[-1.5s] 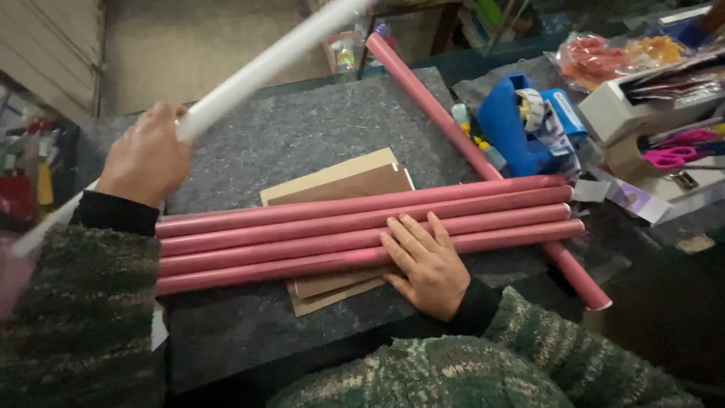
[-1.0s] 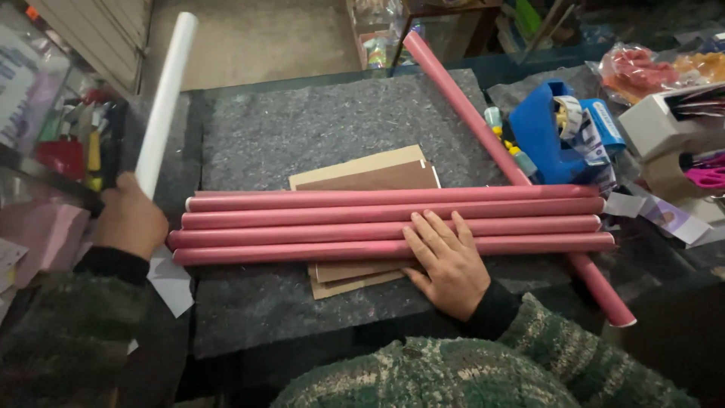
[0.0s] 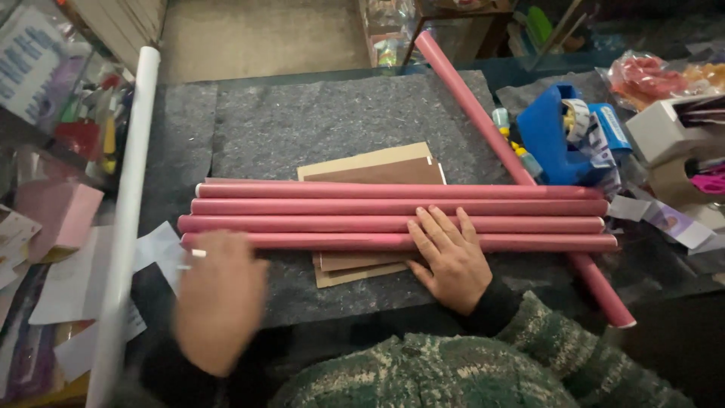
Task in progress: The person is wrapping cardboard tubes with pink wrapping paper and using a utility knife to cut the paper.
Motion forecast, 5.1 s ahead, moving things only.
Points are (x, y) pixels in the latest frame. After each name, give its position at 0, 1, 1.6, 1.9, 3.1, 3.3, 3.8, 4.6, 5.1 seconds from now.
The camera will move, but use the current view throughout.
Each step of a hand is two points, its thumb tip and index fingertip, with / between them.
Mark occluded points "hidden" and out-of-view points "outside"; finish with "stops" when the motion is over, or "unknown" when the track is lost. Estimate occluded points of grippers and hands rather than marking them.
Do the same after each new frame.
pink paper roll: (399, 193) (399, 193) (399, 193) (399, 193) (391, 192) (386, 194) (406, 168) (406, 185) (355, 177)
pink paper roll: (399, 207) (399, 207) (399, 207) (399, 207) (379, 208) (378, 209) (367, 208) stops
pink paper roll: (391, 224) (391, 224) (391, 224) (382, 216) (373, 223) (371, 226) (358, 225) stops
pink paper roll: (399, 243) (399, 243) (380, 242) (376, 241) (370, 241) (368, 245) (358, 245) stops
left hand: (264, 265)/(244, 247) (380, 249)/(378, 204) (388, 250)/(385, 235) (382, 254)/(376, 239) (358, 255)/(357, 189) (359, 260)/(359, 194) (379, 270)/(360, 189) (345, 225)/(317, 212) (326, 208)/(295, 205)
right hand: (410, 264)/(412, 222) (444, 248)/(441, 192) (434, 264)/(431, 241) (452, 253)/(454, 223) (447, 266)/(433, 181) (451, 221)/(451, 196) (475, 193)/(478, 183) (560, 161)/(564, 141) (523, 203)/(526, 200)

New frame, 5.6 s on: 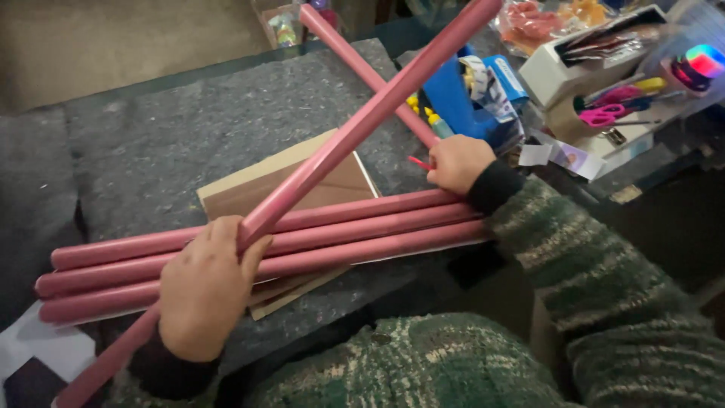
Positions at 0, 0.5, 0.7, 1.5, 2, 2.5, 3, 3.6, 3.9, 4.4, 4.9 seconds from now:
pink paper roll: (278, 204) (275, 217) (275, 225) (271, 231) (275, 228) (278, 229) (282, 229) (281, 231) stops
red utility knife: (427, 165) (368, 183) (307, 218) (254, 235) (247, 244) (256, 239) (262, 237) (269, 229) (271, 227) (275, 221) (276, 206)
left hand: (265, 237)/(238, 237) (274, 241)/(246, 245) (277, 246)/(249, 246) (276, 251)/(249, 250) (280, 251)/(250, 251) (282, 247)/(251, 254) (285, 248)/(255, 256) (284, 253)/(253, 258) stops
right hand: (435, 172)/(440, 169) (408, 190)/(396, 177) (369, 214)/(351, 196) (359, 232)/(337, 210) (352, 239)/(329, 224) (352, 238)/(331, 222) (358, 233)/(337, 220) (360, 228)/(346, 216) (361, 225)/(347, 215) (370, 217)/(353, 206) (385, 205)/(370, 187)

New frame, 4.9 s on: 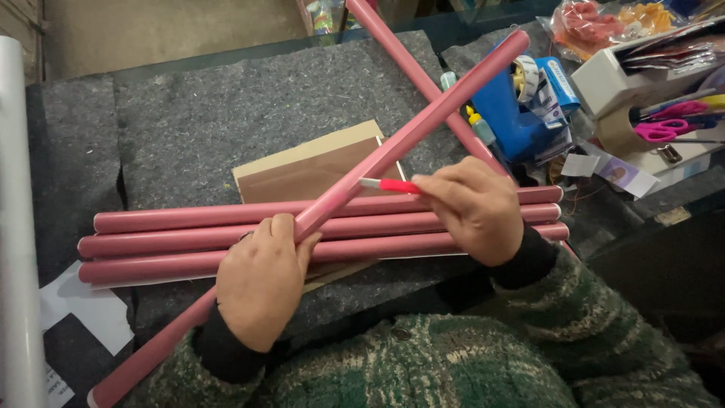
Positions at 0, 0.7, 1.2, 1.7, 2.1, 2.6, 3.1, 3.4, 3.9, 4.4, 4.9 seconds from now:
pink paper roll: (314, 216) (311, 235) (286, 227) (274, 201) (275, 168) (283, 176) stops
red utility knife: (399, 186) (392, 213) (458, 174) (459, 186) (460, 197) (383, 213) (373, 201) (347, 201) (339, 205) (343, 205) (353, 204)
left hand: (317, 237)/(289, 239) (294, 218)/(284, 228) (280, 211)/(271, 219) (291, 212)/(276, 198) (276, 180)/(275, 157) (303, 220)/(296, 201) (299, 224)/(292, 204) (302, 226)/(295, 205) (300, 230)/(293, 210) stops
right hand: (427, 199)/(415, 180) (405, 220)/(392, 200) (464, 185)/(462, 174) (455, 200)/(453, 183) (463, 212)/(457, 194) (399, 226)/(390, 206) (390, 207)/(385, 201) (374, 202)/(353, 192) (363, 213)/(344, 201) (373, 214)/(348, 201) (382, 214)/(357, 199)

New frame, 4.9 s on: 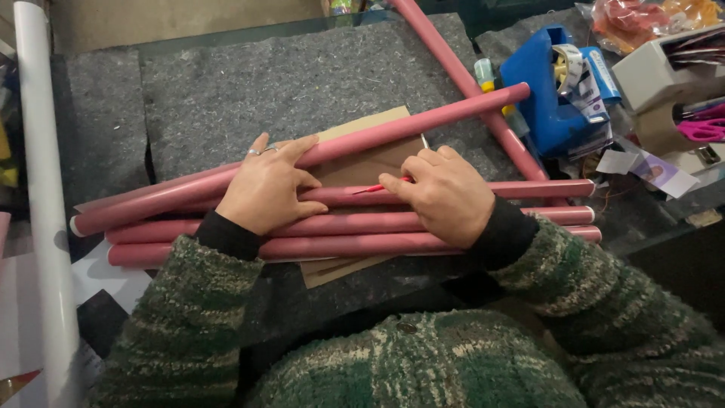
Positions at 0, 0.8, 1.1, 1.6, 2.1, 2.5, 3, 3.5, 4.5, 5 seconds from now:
red utility knife: (378, 187) (372, 197) (369, 194) (368, 188) (362, 187) (361, 188) (361, 187) (360, 187) (363, 185) (367, 185)
left hand: (321, 212)/(312, 191) (322, 212)/(313, 190) (324, 213)/(316, 191) (329, 209)/(316, 202) (328, 209)/(319, 206) (327, 209)/(317, 206) stops
right hand: (408, 198)/(383, 182) (378, 206)/(379, 192) (374, 204)/(382, 193) (374, 201)/(382, 188) (381, 192)/(373, 179) (382, 194)/(369, 180) (386, 191)/(370, 181) (379, 194)/(368, 182) (392, 190)/(373, 178) (396, 189)/(376, 179)

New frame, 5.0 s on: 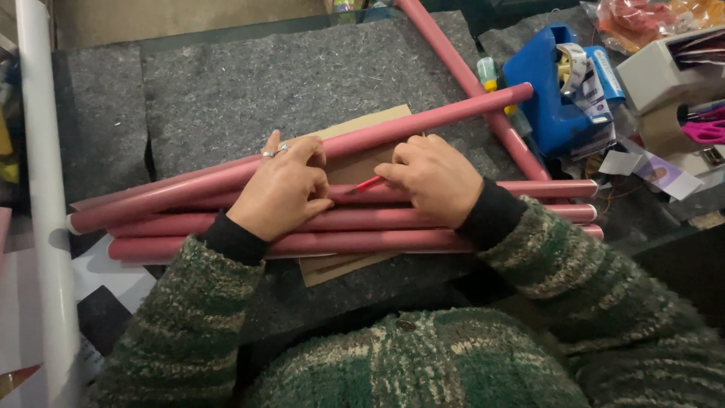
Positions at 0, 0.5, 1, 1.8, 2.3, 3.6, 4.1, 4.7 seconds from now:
red utility knife: (370, 182) (357, 183) (374, 180) (382, 175) (387, 177) (384, 179) (382, 179) (419, 157)
left hand: (327, 206)/(315, 202) (327, 208)/(315, 197) (326, 208)/(314, 195) (324, 207)/(314, 195) (326, 207)/(313, 194) (325, 207)/(314, 192) (326, 208)/(314, 195) (327, 207)/(319, 180)
right hand: (399, 186)/(380, 177) (379, 191)/(367, 179) (401, 175)/(384, 171) (409, 172)/(394, 168) (406, 183)/(398, 173) (403, 183)/(393, 176) (398, 179)/(390, 171) (433, 166)/(428, 154)

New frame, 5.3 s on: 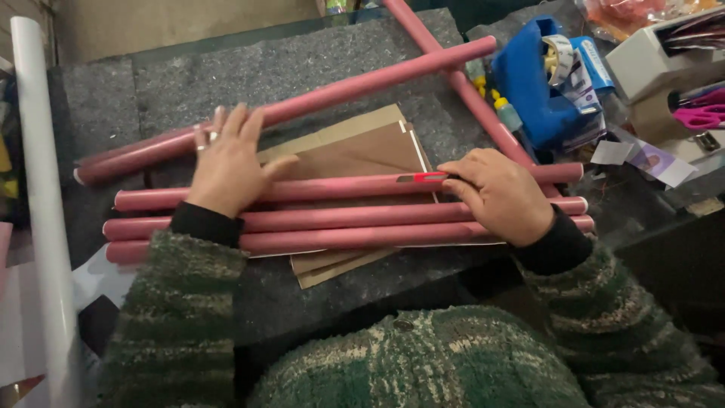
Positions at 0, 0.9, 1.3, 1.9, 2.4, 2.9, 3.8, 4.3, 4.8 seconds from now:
pink paper roll: (292, 108) (264, 124) (283, 114) (291, 144) (285, 129) stops
pink paper roll: (484, 116) (482, 119) (513, 91) (601, 27) (327, 147) (344, 182) stops
red utility knife: (428, 178) (462, 126) (498, 97) (571, 28) (382, 165) (395, 187) (407, 184) (391, 186) (388, 188)
left hand: (297, 166)/(263, 111) (218, 147)/(217, 123) (225, 149)/(216, 128) (253, 160)/(241, 139) (259, 189)/(247, 181) (306, 154)/(288, 121) (321, 176)/(317, 136) stops
right hand: (447, 186)/(442, 171) (482, 120)/(491, 118) (502, 110)/(523, 96) (592, 43)/(624, 10) (392, 166)/(405, 151) (401, 193)/(408, 173) (430, 199)/(425, 184) (423, 198)/(398, 179) (418, 203)/(396, 186)

